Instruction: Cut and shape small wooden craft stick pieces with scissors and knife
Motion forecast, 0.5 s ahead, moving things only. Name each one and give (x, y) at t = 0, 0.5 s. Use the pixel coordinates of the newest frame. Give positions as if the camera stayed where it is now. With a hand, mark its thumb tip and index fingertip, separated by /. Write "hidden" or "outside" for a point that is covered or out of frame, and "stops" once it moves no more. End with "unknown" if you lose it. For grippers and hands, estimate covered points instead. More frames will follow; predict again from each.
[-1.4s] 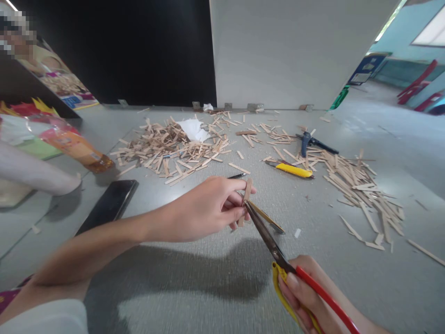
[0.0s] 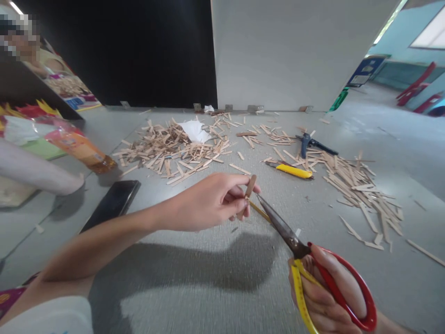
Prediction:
small wooden craft stick: (248, 192) (248, 177)
left hand: (248, 200)/(258, 201) (248, 183)/(239, 200)
right hand: (303, 232)/(327, 301) (304, 250)/(303, 300)

